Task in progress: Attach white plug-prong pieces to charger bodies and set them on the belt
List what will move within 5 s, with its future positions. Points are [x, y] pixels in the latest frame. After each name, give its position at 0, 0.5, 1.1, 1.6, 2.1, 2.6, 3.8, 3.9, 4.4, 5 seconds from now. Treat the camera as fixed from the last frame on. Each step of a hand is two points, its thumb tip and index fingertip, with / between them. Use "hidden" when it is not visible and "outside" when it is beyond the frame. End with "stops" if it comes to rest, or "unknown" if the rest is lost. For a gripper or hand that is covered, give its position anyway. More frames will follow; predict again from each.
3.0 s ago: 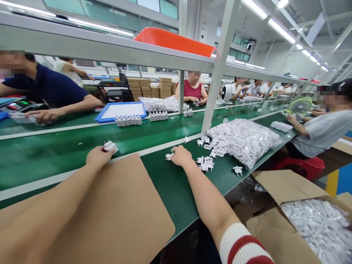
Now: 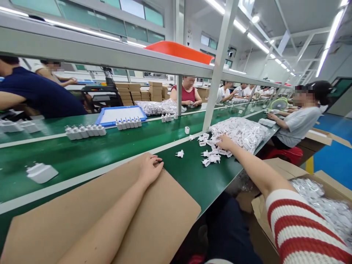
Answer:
white charger body: [187, 130] [187, 130] [187, 130] [187, 130] [187, 130] [187, 130] [154, 177] stops
white plug-prong piece: hidden [192, 137] [170, 152] [162, 155] [149, 175] [160, 184] [158, 165] [153, 171] [145, 179] [146, 178]
left hand: [161, 162]/[162, 161] [163, 160]/[164, 160] [161, 151]/[163, 154] [160, 151]/[162, 155] [138, 150]/[145, 154] [137, 152]/[139, 156] [161, 180]/[155, 172] [160, 180]/[156, 176] [160, 179]/[156, 178] [159, 179]/[156, 180]
right hand: [216, 143]/[218, 139] [196, 139]/[193, 134] [178, 153]/[175, 150] [178, 155]/[171, 151] [153, 181]/[149, 176] [158, 192]/[152, 195] [155, 166]/[155, 163] [155, 170]/[152, 168] [155, 174]/[149, 177] [156, 173]/[154, 178]

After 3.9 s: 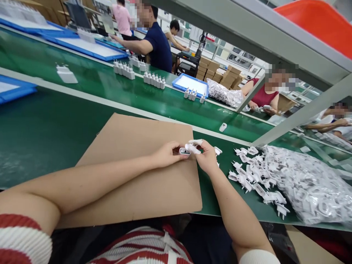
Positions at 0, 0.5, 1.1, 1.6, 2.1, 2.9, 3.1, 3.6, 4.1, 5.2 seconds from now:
white charger body: [184, 152] [185, 152] [185, 151] [185, 152] [182, 116] [169, 108] stops
white charger body: [223, 127] [223, 127] [223, 127] [223, 127] [223, 127] [194, 117] [200, 128] [190, 150] [186, 148] [189, 147]
white plug-prong piece: [191, 148] [182, 149] [183, 149] [187, 153] [184, 112] [169, 103] stops
white plug-prong piece: [218, 151] [218, 151] [218, 151] [218, 151] [216, 151] [210, 145] [210, 144] [200, 145] [191, 148] [194, 148]
left hand: [188, 157]/[187, 151] [188, 156]/[185, 154] [187, 156]/[184, 154] [182, 155]/[180, 151] [181, 119]/[180, 116] [189, 122]/[192, 120] [196, 132]/[192, 128] [192, 157]/[187, 152] [193, 158]/[185, 152] [193, 155]/[188, 151]
right hand: [190, 147]/[188, 143] [188, 150]/[182, 148] [188, 150]/[184, 152] [187, 150]/[183, 148] [218, 155]/[215, 148] [209, 145]/[207, 145] [208, 144]/[207, 139] [196, 143]/[198, 141] [192, 147]/[188, 146] [194, 148]/[191, 147]

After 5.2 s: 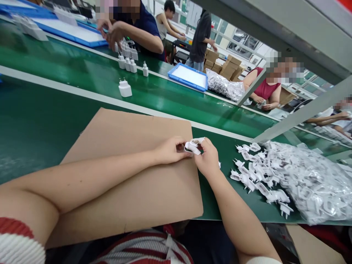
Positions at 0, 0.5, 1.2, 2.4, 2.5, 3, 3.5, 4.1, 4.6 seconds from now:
white charger body: [189, 148] [181, 147] [177, 150] [200, 153] [206, 159] [192, 119] [185, 108] [169, 91] [169, 91]
white plug-prong piece: [193, 147] [187, 147] [185, 149] [205, 153] [207, 158] [190, 114] [184, 104] [168, 84] [168, 84]
white plug-prong piece: [216, 164] [216, 164] [216, 164] [216, 164] [216, 164] [213, 157] [206, 148] [205, 147] [203, 147]
left hand: [193, 155]/[187, 150] [191, 155]/[187, 150] [189, 152]/[191, 145] [189, 153]/[186, 149] [191, 154]/[190, 151] [185, 117]/[181, 114] [182, 109]/[173, 99] [203, 152]/[203, 149] [202, 148]/[200, 148]
right hand: [193, 147]/[190, 145] [192, 147]/[189, 145] [192, 147]/[190, 146] [192, 150]/[190, 144] [190, 149]/[190, 144] [213, 164]/[210, 154] [204, 149]/[204, 145] [201, 143]/[201, 141] [198, 148]/[203, 139]

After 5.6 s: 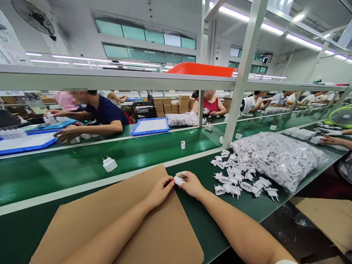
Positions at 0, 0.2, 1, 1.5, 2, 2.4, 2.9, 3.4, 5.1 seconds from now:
white charger body: [183, 144] [183, 144] [183, 144] [170, 149] [164, 158] [160, 198] [160, 194] [162, 195] [142, 156]
white plug-prong piece: [179, 180] [179, 181] [175, 195] [172, 197] [176, 179] [178, 180] [182, 184] [179, 190] [142, 153]
left hand: [176, 180]/[178, 184] [177, 180]/[178, 184] [168, 163]/[167, 166] [165, 157]/[170, 153] [164, 161]/[163, 156] [170, 201]/[162, 198] [168, 198]/[168, 193] [168, 198]/[166, 198] [147, 158]/[140, 157]
right hand: [176, 185]/[175, 177] [175, 184]/[175, 177] [177, 197]/[176, 197] [176, 201]/[174, 194] [172, 181]/[173, 178] [171, 186]/[171, 180] [168, 188]/[168, 182] [167, 191]/[163, 193] [200, 178]/[199, 175]

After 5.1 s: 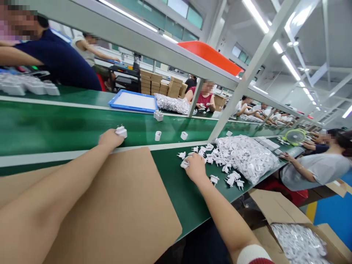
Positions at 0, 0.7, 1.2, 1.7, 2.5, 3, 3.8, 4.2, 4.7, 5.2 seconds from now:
white charger body: [122, 133] outside stops
white charger body: [158, 136] [153, 137] [144, 177] [138, 177] [131, 178] [126, 182] [108, 139] [88, 141] stops
white charger body: [184, 136] [184, 136] [184, 136] [184, 136] [184, 136] [184, 136] [184, 136] [122, 140] [148, 172] [145, 173]
white plug-prong piece: [121, 130] outside stops
white plug-prong piece: [185, 164] [180, 170] [163, 176] [118, 180] [119, 181] [115, 184] [111, 133] [101, 135] [83, 137] [83, 137]
white plug-prong piece: hidden hidden hidden hidden hidden hidden [175, 157] [172, 152] [165, 159] [152, 170]
left hand: [131, 137]/[122, 134] [157, 141]/[154, 136] [153, 181]/[151, 170] [152, 178]/[149, 175] [151, 178]/[145, 178] [151, 179]/[146, 178] [119, 139]/[110, 135] [124, 140]/[127, 137] [154, 176]/[152, 171] [155, 175]/[149, 173]
right hand: [186, 165]/[184, 162] [173, 171]/[171, 165] [170, 168]/[172, 159] [147, 168]/[148, 165] [154, 170]/[150, 174] [153, 170]/[150, 174] [175, 157]/[175, 153] [169, 153]/[168, 149] [161, 158]/[161, 153] [157, 167]/[150, 169]

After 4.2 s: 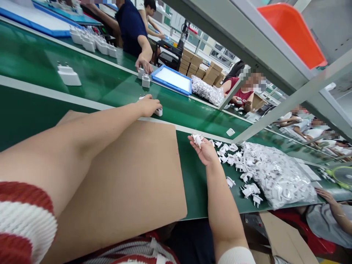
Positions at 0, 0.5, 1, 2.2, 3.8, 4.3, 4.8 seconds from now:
white charger body: [158, 111] [176, 147] [176, 148] [177, 147] hidden hidden [138, 104]
white plug-prong piece: [143, 101] [130, 97] stops
white plug-prong piece: [197, 140] [190, 144] [176, 149] [174, 147] hidden hidden [137, 99]
white plug-prong piece: hidden hidden hidden hidden [185, 149] [192, 147] [188, 144]
left hand: [158, 113]/[161, 111] [175, 155]/[174, 151] [176, 155]/[171, 152] [175, 154]/[170, 151] unknown
right hand: [195, 140]/[194, 135] [188, 142]/[188, 137] [180, 149]/[173, 148] [177, 146]/[171, 144] [185, 149]/[187, 147] [192, 151]/[191, 149] [187, 146]/[184, 143]

